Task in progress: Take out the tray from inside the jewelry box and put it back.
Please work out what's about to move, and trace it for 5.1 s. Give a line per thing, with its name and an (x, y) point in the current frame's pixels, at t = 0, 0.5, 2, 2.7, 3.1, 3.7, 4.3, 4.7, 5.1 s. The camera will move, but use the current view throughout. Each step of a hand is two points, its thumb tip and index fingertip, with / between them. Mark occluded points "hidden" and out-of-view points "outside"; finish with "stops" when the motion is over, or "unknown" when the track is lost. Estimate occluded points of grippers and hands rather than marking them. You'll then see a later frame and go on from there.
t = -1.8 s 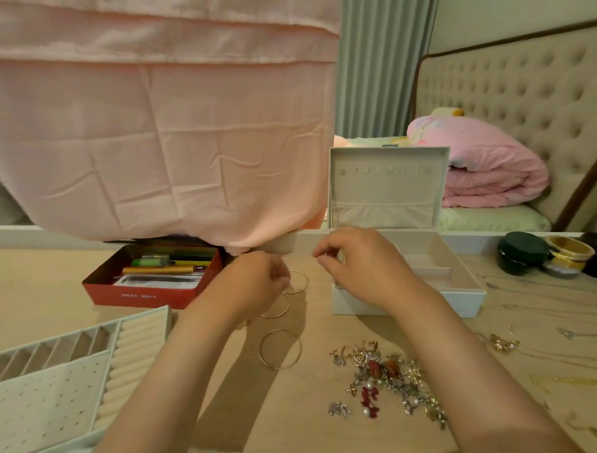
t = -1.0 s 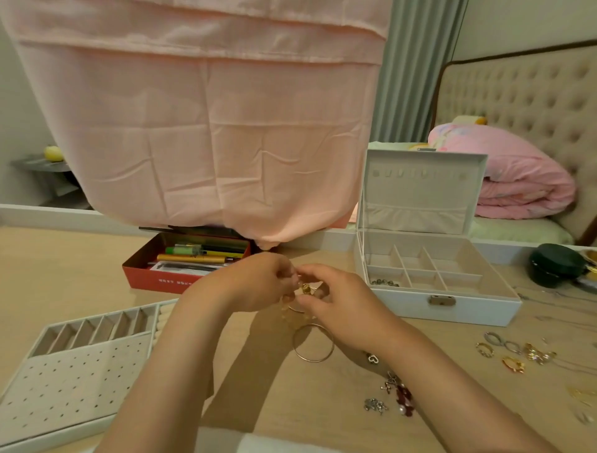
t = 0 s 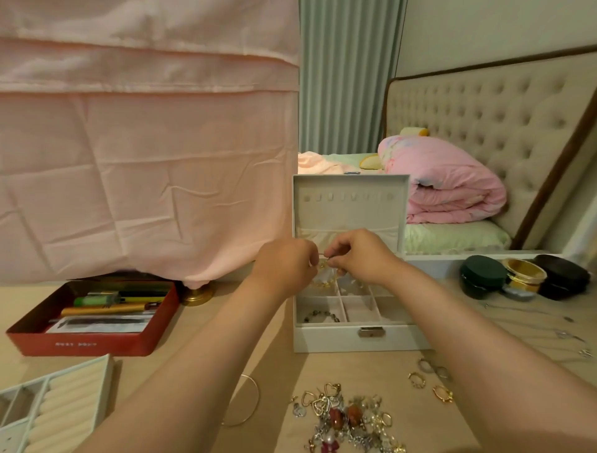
amber bead bracelet: (324, 273) (316, 287) stops
thin metal bangle: (233, 344) (233, 344) (222, 327) (394, 298) (392, 303) hidden hidden hidden hidden
thin metal bangle: (239, 400) (239, 400) (239, 400) (239, 400) (239, 400) (235, 402) (231, 404) (234, 398) (262, 358)
left hand: (317, 258)/(318, 256) (293, 265)/(296, 259) (225, 313)/(224, 314) (376, 291)/(381, 276) (387, 304)/(389, 293) (358, 305)/(360, 303) (224, 381)/(243, 382) (211, 377)/(236, 385) (248, 352)/(253, 344)
right hand: (330, 263)/(326, 258) (314, 266)/(306, 261) (234, 318)/(228, 310) (401, 278)/(393, 277) (400, 285)/(393, 285) (376, 292)/(367, 286) (244, 410)/(238, 415) (246, 391)/(245, 388) (283, 335)/(271, 332)

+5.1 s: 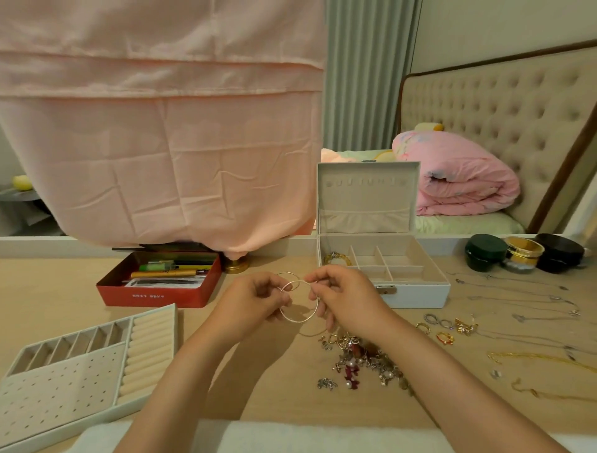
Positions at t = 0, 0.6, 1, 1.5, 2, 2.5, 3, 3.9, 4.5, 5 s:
thin metal bangle: (298, 301) (402, 244) (399, 259) stops
thin metal bangle: (287, 281) (287, 281) (287, 281) (287, 281) (280, 283) (282, 268) (374, 253) (401, 259) hidden hidden
white jewelry tray insert: (89, 374) (89, 374) (89, 374) (89, 374) (89, 374) (89, 374) (89, 374) (89, 374) (89, 374) (133, 365)
left hand: (287, 297)/(291, 291) (393, 238)/(392, 228) (387, 248)/(385, 235) (318, 242)/(325, 237) (271, 285)/(278, 282) (273, 261)/(276, 263) (359, 249)/(366, 243) (394, 256)/(395, 249) (208, 302)/(200, 287) (172, 331)/(192, 320)
right hand: (314, 285)/(305, 282) (410, 227)/(403, 226) (409, 239)/(399, 239) (353, 232)/(344, 230) (290, 276)/(290, 283) (292, 257)/(286, 256) (387, 239)/(378, 235) (415, 252)/(406, 244) (217, 310)/(216, 309) (181, 333)/(185, 337)

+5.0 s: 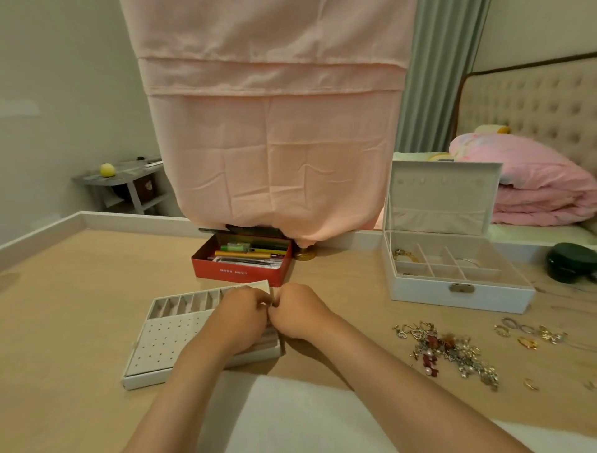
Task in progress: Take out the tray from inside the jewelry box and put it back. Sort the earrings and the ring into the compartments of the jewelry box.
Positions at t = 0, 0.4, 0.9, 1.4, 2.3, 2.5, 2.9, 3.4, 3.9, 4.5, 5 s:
white jewelry tray insert: (203, 334) (289, 320) (295, 312) (385, 252) (441, 249) (446, 250) (451, 237) (445, 256) (445, 256) (459, 253) (459, 253)
left hand: (262, 303)/(276, 295) (286, 290)/(284, 270) (280, 298)/(259, 288) (368, 235)/(353, 217) (415, 231)/(399, 212) (411, 233)/(404, 212) (417, 222)/(412, 197) (413, 246)/(404, 224) (437, 262)/(424, 242) (414, 259)/(417, 255) (413, 330)/(404, 320)
right hand: (268, 305)/(270, 309) (351, 304)/(347, 313) (362, 298)/(363, 312) (468, 240)/(454, 246) (523, 253)/(501, 249) (530, 257)/(505, 251) (531, 246)/(518, 240) (503, 250)/(490, 252) (459, 262)/(463, 243) (435, 256)/(423, 250) (415, 318)/(405, 316)

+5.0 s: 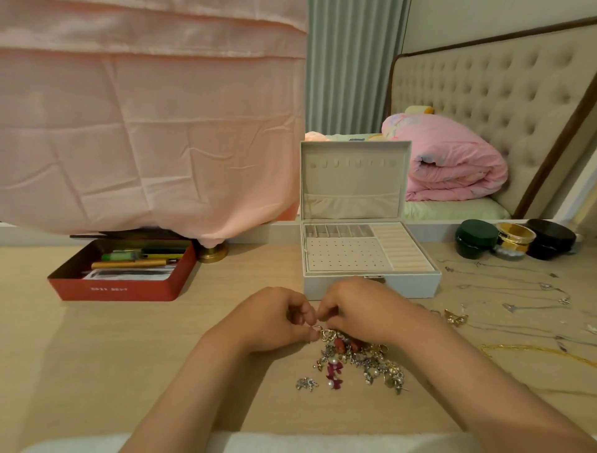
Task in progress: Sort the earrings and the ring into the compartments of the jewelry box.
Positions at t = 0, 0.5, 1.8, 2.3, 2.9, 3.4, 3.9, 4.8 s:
gold heart dangle earring: (318, 329) (317, 323) (311, 305) (312, 285) (354, 232) (363, 226) hidden hidden
left hand: (320, 336)/(312, 325) (316, 318)/(319, 312) (307, 307)/(310, 299) (306, 285)/(313, 281) (350, 221)/(352, 221) (351, 223)/(357, 213) (365, 227)/(363, 219) (306, 317)/(311, 314)
right hand: (324, 320)/(315, 319) (322, 320)/(318, 311) (318, 299)/(315, 303) (329, 309)/(317, 302) (356, 227)/(355, 223) (368, 225)/(367, 228) (373, 214)/(366, 217) (333, 311)/(342, 321)

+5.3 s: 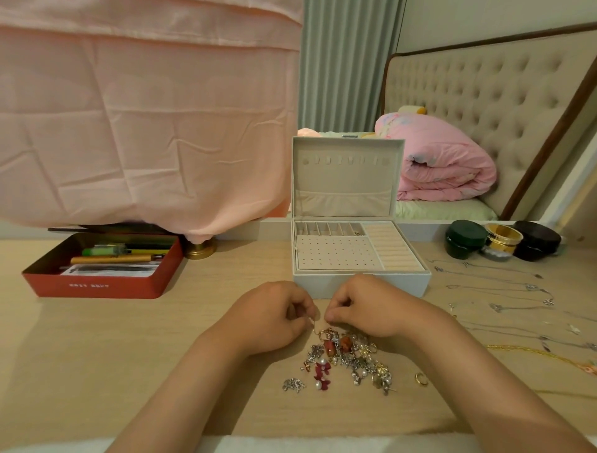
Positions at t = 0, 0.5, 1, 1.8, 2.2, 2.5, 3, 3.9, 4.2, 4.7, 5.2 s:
gold heart dangle earring: (322, 334) (324, 328) (313, 285) (348, 204) (342, 222) (345, 229) (342, 230) hidden hidden hidden hidden
small silver drop earring: (287, 327) (287, 327) (287, 327) (287, 327) (287, 327) (287, 327) (287, 327) (287, 327) (283, 326) (296, 312) (301, 284)
left hand: (312, 320)/(317, 315) (323, 329)/(321, 325) (313, 281)/(313, 280) (338, 208)/(341, 214) (330, 214)/(338, 213) (331, 226)/(339, 225) (333, 227)/(340, 225) (275, 300)/(277, 302) (281, 326)/(284, 318) (289, 321)/(293, 319) (293, 291)/(295, 281)
right hand: (324, 316)/(325, 323) (324, 324)/(321, 326) (317, 292)/(307, 284) (351, 205)/(349, 199) (348, 222)/(347, 221) (346, 225)/(344, 225) (339, 226)/(357, 233) (291, 311)/(281, 303) (286, 323)/(281, 316) (294, 301)/(297, 316) (305, 284)/(299, 279)

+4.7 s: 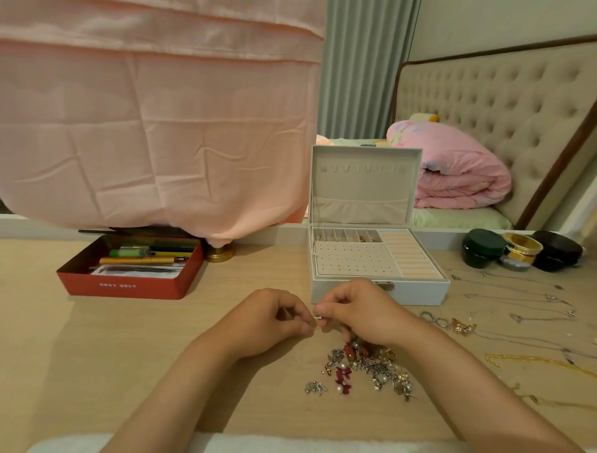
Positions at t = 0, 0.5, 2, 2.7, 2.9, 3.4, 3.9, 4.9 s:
small silver drop earring: (317, 317) (322, 289) hidden hidden hidden hidden hidden hidden
red-brown stone earring: (365, 350) (365, 350) (365, 350) (358, 331) (358, 310) (345, 290) (333, 288) (326, 284)
red-brown stone earring: (350, 352) (350, 352) (350, 352) (350, 352) (350, 352) (350, 352) (349, 352) (332, 291)
left hand: (309, 325)/(314, 323) (315, 295)/(317, 286) (353, 260)/(352, 261) (342, 344)/(349, 332) (344, 318)/(354, 306) (338, 288)/(337, 285) (330, 290)/(331, 290) (329, 292)/(330, 284)
right hand: (315, 305)/(318, 320) (326, 289)/(320, 283) (361, 256)/(356, 255) (360, 332)/(362, 332) (359, 305)/(365, 319) (356, 302)/(344, 296) (346, 356)/(337, 347) (347, 328)/(346, 314)

